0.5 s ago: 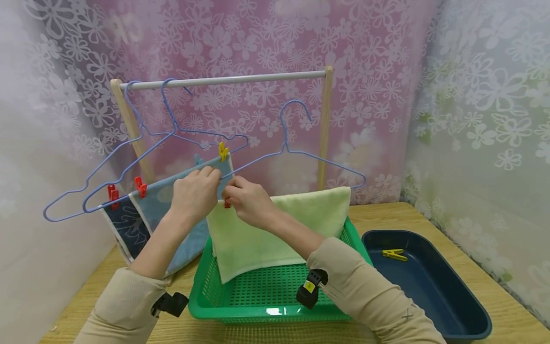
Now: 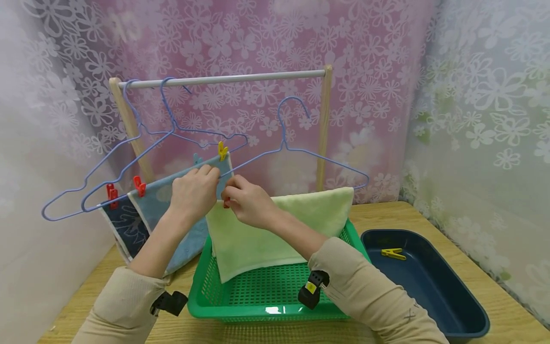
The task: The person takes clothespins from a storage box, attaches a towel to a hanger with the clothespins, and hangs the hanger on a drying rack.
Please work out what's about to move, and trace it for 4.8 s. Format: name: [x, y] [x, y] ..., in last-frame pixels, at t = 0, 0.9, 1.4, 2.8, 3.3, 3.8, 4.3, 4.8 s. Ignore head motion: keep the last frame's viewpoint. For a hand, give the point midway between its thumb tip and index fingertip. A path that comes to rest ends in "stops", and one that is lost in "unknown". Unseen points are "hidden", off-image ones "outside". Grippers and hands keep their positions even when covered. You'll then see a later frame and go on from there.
right hand: [232, 201] [237, 201] [253, 192] [343, 204] [370, 210] [388, 216] [390, 228] [394, 240]

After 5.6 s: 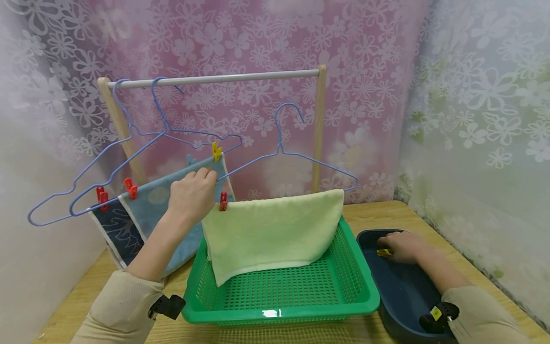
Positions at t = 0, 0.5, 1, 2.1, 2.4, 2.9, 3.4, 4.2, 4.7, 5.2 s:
yellow clothespin: [385, 252] [385, 255] [386, 250] [380, 225] [379, 220] [375, 207] [371, 199] [346, 192] stops
right hand: [386, 253] [389, 254] [389, 250] [384, 227] [387, 224] [382, 210] [379, 202] [355, 194] [350, 191] [353, 190]

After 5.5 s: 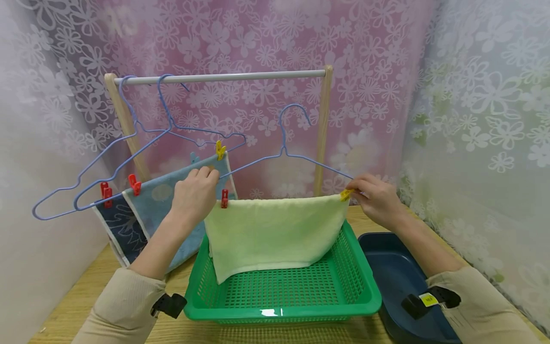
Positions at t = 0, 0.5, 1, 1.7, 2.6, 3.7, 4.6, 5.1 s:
blue wire hanger: [284, 156] [285, 154] [281, 153] [278, 146] [246, 124] [201, 109] [179, 102] [179, 100]
pale yellow towel: [272, 234] [273, 232] [271, 231] [268, 228] [251, 212] [211, 200] [189, 192] [185, 192]
red clothespin: [224, 198] [225, 196] [223, 195] [219, 193] [189, 184] [149, 175] [130, 170] [129, 167]
yellow clothespin: [346, 194] [342, 194] [341, 194] [342, 185] [319, 159] [272, 137] [247, 128] [242, 128]
left hand: [220, 181] [220, 179] [217, 178] [215, 175] [176, 166] [134, 157] [111, 155] [116, 152]
right hand: [354, 191] [349, 191] [347, 192] [348, 187] [361, 176] [324, 177] stops

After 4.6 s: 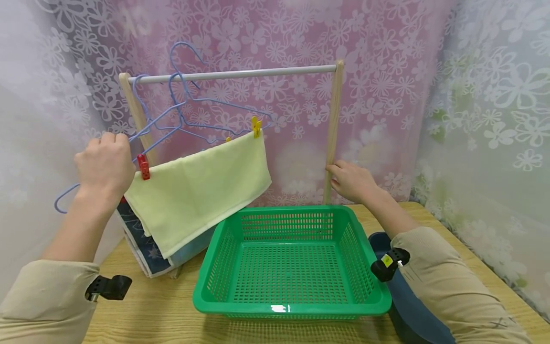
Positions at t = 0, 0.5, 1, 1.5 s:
blue wire hanger: [190, 100] [190, 99] [210, 114] [214, 110]
pale yellow towel: [199, 189] [196, 189] [212, 194] [218, 189]
red clothespin: [143, 167] [143, 164] [165, 172] [174, 168]
yellow clothespin: [256, 126] [251, 126] [263, 140] [267, 134]
left hand: [126, 153] [131, 149] [155, 157] [163, 154]

